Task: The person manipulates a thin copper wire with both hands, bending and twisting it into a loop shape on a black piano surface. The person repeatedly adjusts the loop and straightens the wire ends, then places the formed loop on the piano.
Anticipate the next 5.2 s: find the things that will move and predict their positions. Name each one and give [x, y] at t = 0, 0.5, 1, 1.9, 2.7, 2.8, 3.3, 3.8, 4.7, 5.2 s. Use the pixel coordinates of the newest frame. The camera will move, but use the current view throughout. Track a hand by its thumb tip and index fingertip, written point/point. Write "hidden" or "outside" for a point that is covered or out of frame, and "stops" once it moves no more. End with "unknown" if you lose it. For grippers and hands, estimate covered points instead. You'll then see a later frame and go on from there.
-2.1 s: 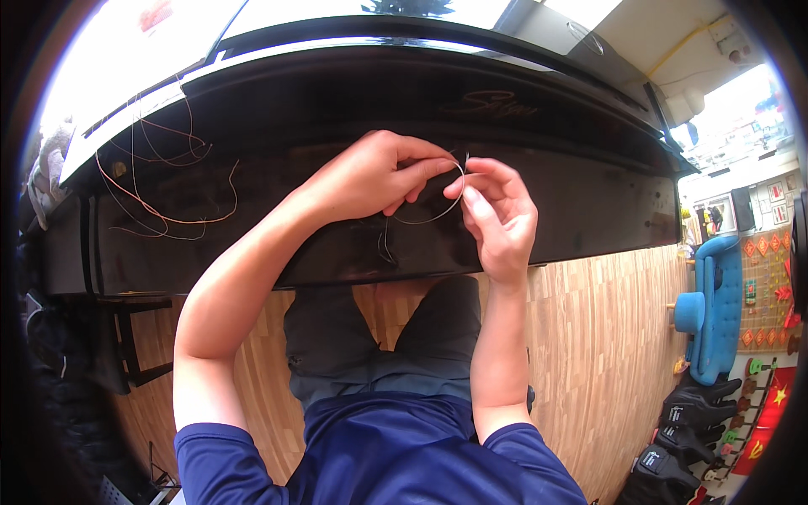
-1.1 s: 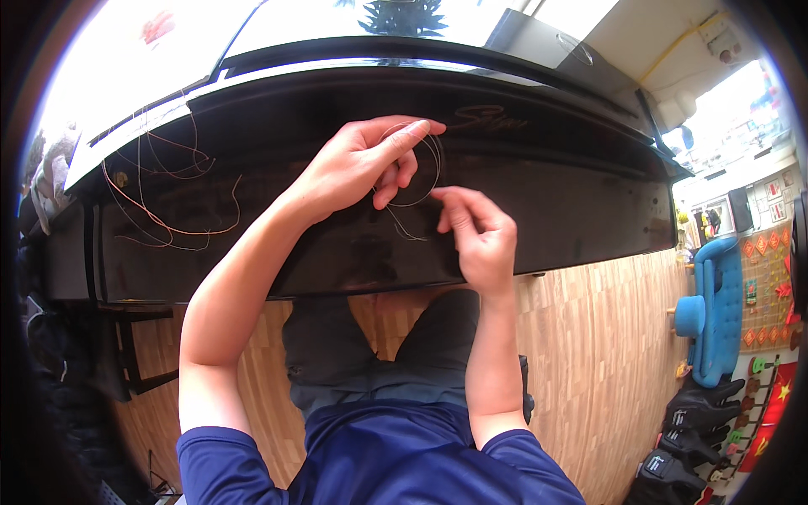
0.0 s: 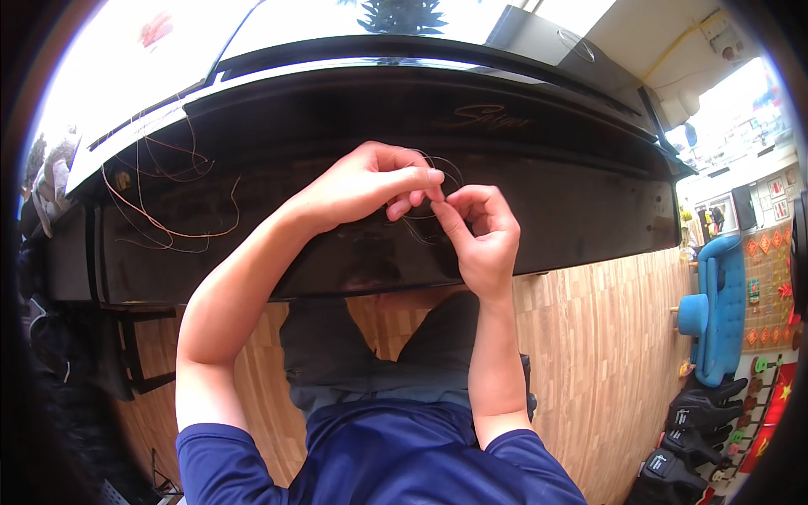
thin silvery wire: [444, 189] [439, 192] [443, 188] [461, 178] [468, 182] [470, 182] [464, 180] [458, 178] [456, 167] [490, 174]
left hand: [439, 178]/[430, 205] [439, 172]/[452, 181] [426, 144]/[425, 173] [439, 163]/[453, 150] [439, 192]/[443, 163] [439, 190]/[445, 163] [437, 215]/[455, 150] [440, 221]/[459, 143] [420, 190]/[440, 169] [435, 188]/[451, 160]
right hand: [439, 204]/[451, 201] [438, 211]/[446, 180] [534, 199]/[512, 186] [436, 222]/[445, 190] [474, 198]/[479, 185] [473, 199]/[477, 186] [470, 196]/[480, 191] [456, 198]/[467, 197] [426, 201]/[431, 193] [476, 190]/[472, 182]

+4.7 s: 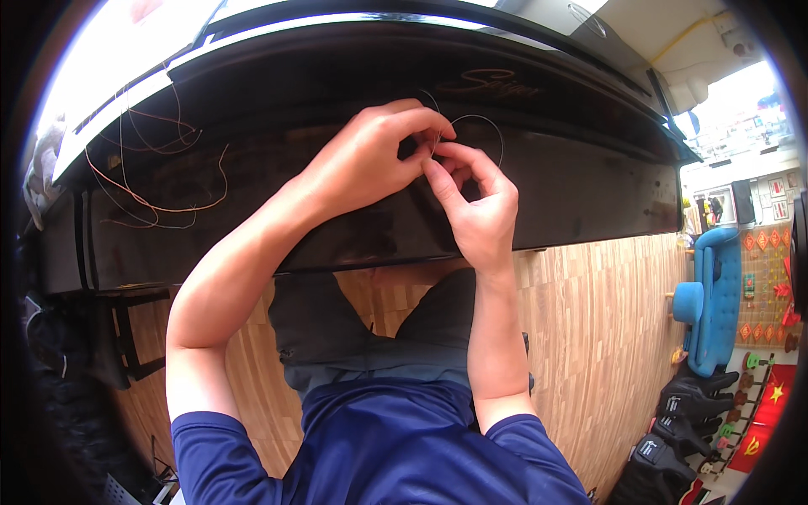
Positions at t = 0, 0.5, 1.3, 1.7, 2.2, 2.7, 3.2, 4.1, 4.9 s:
thin silvery wire: [461, 133] [498, 141] [475, 151] [488, 133] [416, 111] [481, 157] [486, 211] [473, 260] hidden
left hand: [422, 157]/[444, 134] [440, 153]/[456, 125] [455, 169]/[461, 155] [442, 125]/[442, 138] [442, 136]/[437, 139] [448, 149]/[439, 153] [444, 180]/[435, 171] [383, 276]/[395, 276] unknown
right hand: [429, 168]/[433, 160] [483, 157]/[478, 150] [495, 163]/[488, 139] [530, 170]/[511, 164] [434, 216]/[449, 167] [549, 213]/[537, 208] [577, 271]/[565, 286] [610, 332]/[612, 337] unknown

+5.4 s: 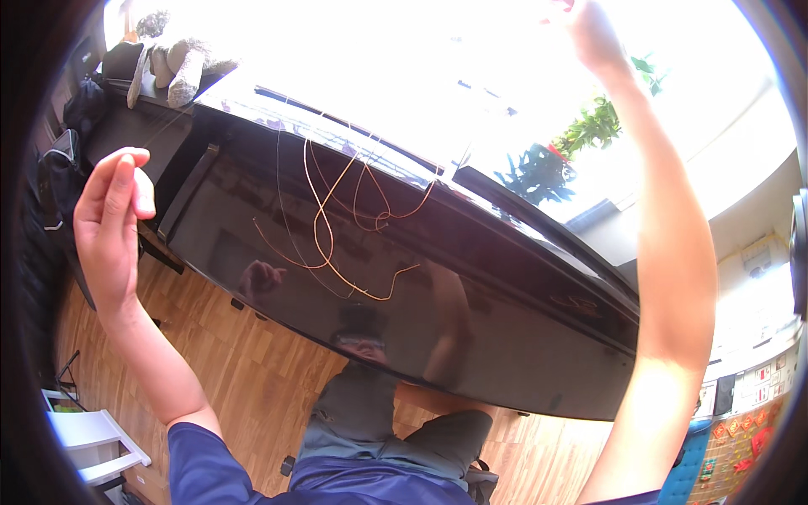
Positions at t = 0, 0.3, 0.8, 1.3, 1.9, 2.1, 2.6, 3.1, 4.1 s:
thin silvery wire: [259, 63] [311, 121] [321, 102] [357, 107] [372, 128] [381, 130] hidden hidden hidden
left hand: [120, 172]/[142, 155] [260, 211]/[268, 200] [279, 193]/[284, 188] [284, 142]/[282, 132] [282, 192]/[270, 156] [274, 181]/[267, 144] [520, 378]/[525, 376] [549, 392]/[548, 383] [577, 358]/[567, 355]
right hand: outside [491, 47]/[489, 37] [493, 97]/[489, 62] [524, 183]/[527, 156] [522, 188]/[520, 170] [520, 186]/[515, 184] [526, 181]/[517, 173] [517, 184]/[520, 168] [653, 273]/[647, 275]

